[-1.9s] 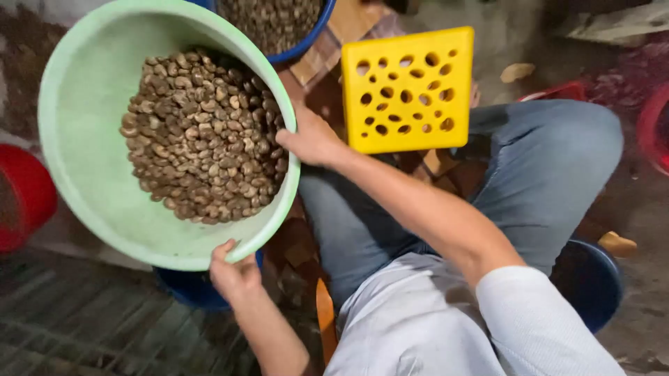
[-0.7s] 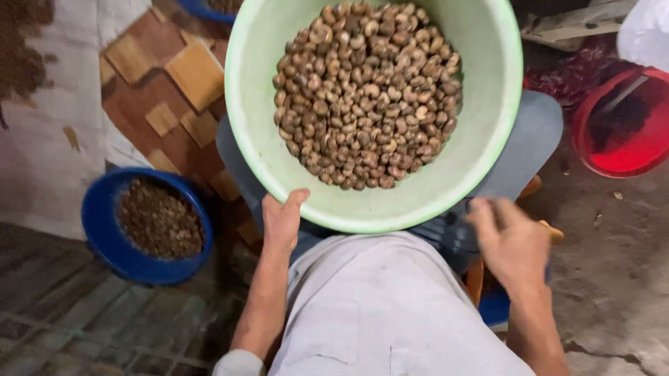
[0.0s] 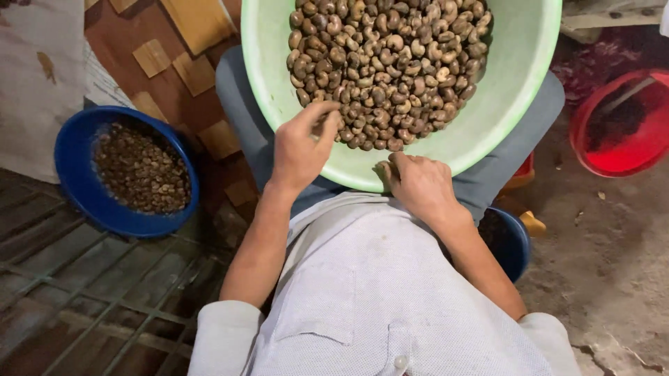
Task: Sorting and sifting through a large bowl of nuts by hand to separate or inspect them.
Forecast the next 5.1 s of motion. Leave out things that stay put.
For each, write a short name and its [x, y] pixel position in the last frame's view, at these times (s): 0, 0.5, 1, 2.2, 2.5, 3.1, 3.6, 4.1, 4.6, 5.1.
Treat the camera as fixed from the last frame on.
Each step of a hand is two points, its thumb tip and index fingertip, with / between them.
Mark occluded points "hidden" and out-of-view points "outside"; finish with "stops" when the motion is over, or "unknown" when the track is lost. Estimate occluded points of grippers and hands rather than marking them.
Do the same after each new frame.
handful of cashew nuts: hidden hidden hidden hidden [430, 80] [430, 78] [430, 77] [442, 89] [454, 101] [456, 100]
left hand: [335, 119]/[335, 106] [376, 83]/[375, 68] [352, 82]/[359, 72] [353, 55]/[343, 35] [346, 48]/[347, 43] [346, 65]/[344, 49] [336, 15]/[340, 35] [354, 58]/[349, 37] [355, 6]/[362, 15] [361, 42]/[358, 11]
right hand: [386, 165]/[403, 169] [404, 155]/[417, 149] [424, 124]/[426, 110] [387, 54]/[389, 46] [443, 58]/[429, 55] [372, 67]/[383, 55] [438, 30]/[430, 63] [381, 46]/[392, 34] [474, 52]/[459, 84] [403, 41]/[412, 17]

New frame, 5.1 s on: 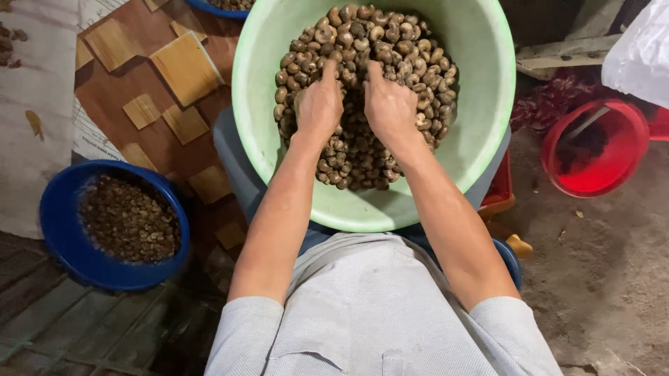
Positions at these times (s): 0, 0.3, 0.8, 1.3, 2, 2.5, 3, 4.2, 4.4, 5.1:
handful of cashew nuts: [423, 131] [425, 131] hidden hidden [381, 135] [431, 144] [518, 178] hidden hidden hidden
left hand: [335, 87]/[329, 63] [326, 64]/[337, 67] [350, 94]/[346, 76] [357, 77]/[353, 74] [351, 77]/[356, 81] [426, 144]/[431, 119] [365, 129]/[376, 113] [347, 106]/[355, 97] [345, 100]/[360, 88] [367, 85]/[365, 78]
right hand: [371, 84]/[376, 65] [429, 101]/[418, 104] [421, 129]/[421, 118] [405, 119]/[401, 115] [381, 106]/[365, 115] [452, 119]/[422, 126] [550, 167]/[534, 159] [514, 169]/[496, 169] [545, 159]/[555, 149] [421, 95]/[420, 76]

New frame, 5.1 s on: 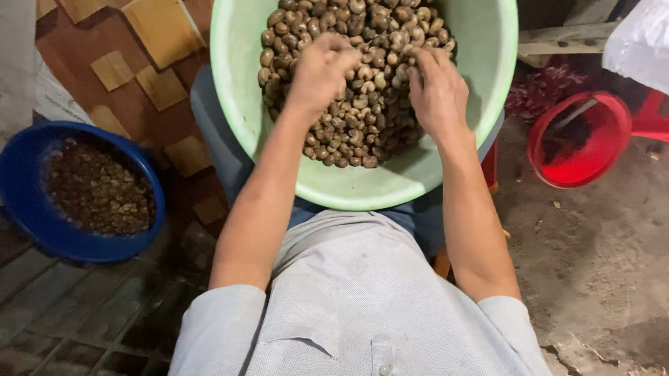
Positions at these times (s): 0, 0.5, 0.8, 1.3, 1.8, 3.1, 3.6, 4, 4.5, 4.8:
left hand: [356, 57]/[354, 49] [326, 72]/[327, 67] [333, 83]/[326, 76] [333, 66]/[332, 70] [297, 34]/[308, 47] [344, 58]/[339, 50] [340, 35]/[346, 44] [345, 61]/[347, 41] [370, 53]/[364, 40] [347, 45]/[352, 43]
right hand: [413, 72]/[413, 50] [425, 87]/[423, 72] [426, 67]/[421, 65] [392, 62]/[393, 64] [381, 49]/[402, 46] [381, 53]/[389, 48] [381, 61]/[381, 58] [390, 65]/[384, 64] [397, 63]/[394, 56] [391, 74]/[394, 70]

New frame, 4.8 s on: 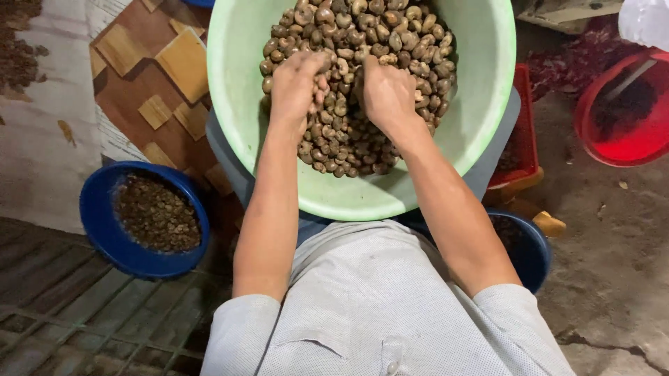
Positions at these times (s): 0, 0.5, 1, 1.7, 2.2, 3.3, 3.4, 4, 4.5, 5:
handful of cashew nuts: hidden [394, 131] [553, 156] hidden hidden hidden hidden hidden hidden hidden
handful of cashew nuts: hidden hidden hidden hidden hidden [436, 109] [437, 111] hidden hidden [401, 120]
left hand: [319, 59]/[326, 55] [396, 119]/[406, 112] [390, 91]/[394, 74] [372, 109]/[373, 97] [367, 114]/[377, 97] [369, 116]/[368, 103] [368, 118]/[367, 100] [336, 122]/[342, 102] [338, 117]/[339, 97] [337, 99]/[334, 94]
right hand: [373, 77]/[375, 73] [409, 101]/[382, 105] [604, 134]/[580, 121] [549, 107]/[564, 88] [430, 61]/[435, 45] [442, 92]/[428, 85] [433, 95]/[426, 91] [401, 97]/[414, 93] [401, 110]/[404, 105] [390, 93]/[388, 93]

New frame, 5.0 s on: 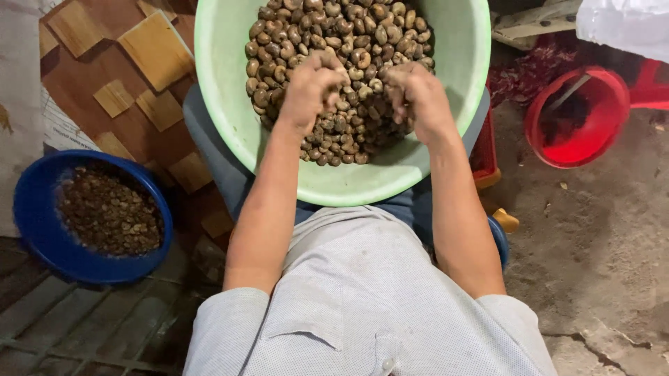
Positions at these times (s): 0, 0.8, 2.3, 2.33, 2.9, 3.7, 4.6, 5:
handful of cashew nuts: [402, 100] hidden hidden hidden [381, 68] [396, 97] [435, 133] [541, 129]
left hand: [341, 76]/[339, 70] [336, 87]/[336, 64] [331, 71]/[328, 49] [331, 71]/[328, 50] [288, 26]/[309, 40] [336, 59]/[327, 39] [443, 140]/[450, 118] [360, 101]/[364, 79]
right hand: [394, 73]/[390, 75] [355, 88]/[368, 79] [362, 96]/[362, 87] [358, 96]/[363, 91] [387, 25]/[379, 40] [403, 61]/[389, 68] [446, 104]/[421, 115] [586, 119]/[567, 99]

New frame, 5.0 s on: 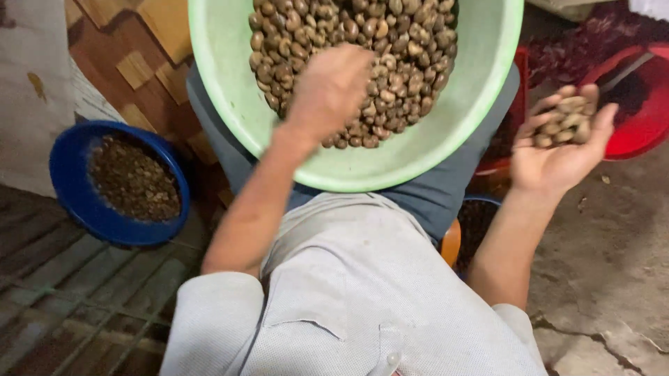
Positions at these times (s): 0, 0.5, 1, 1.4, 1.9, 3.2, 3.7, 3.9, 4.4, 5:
handful of cashew nuts: hidden hidden hidden hidden [398, 55] [368, 93] [372, 93] [373, 93] [353, 76] hidden
left hand: [365, 78]/[371, 53] [321, 112]/[319, 94] [308, 91]/[307, 91] [295, 67]/[298, 62] [321, 68]/[320, 82] [284, 39]/[285, 65] [285, 96]/[286, 99] [287, 100]/[291, 100] [260, 83]/[261, 73] [281, 40]/[288, 42]
right hand: [614, 113]/[595, 90] [540, 119]/[550, 110] [363, 86]/[356, 72] [356, 84]/[354, 71] [420, 42]/[397, 33] [358, 61]/[365, 79] [349, 105]/[349, 91] [374, 75]/[364, 68] [330, 61]/[336, 62] [334, 69]/[337, 56]

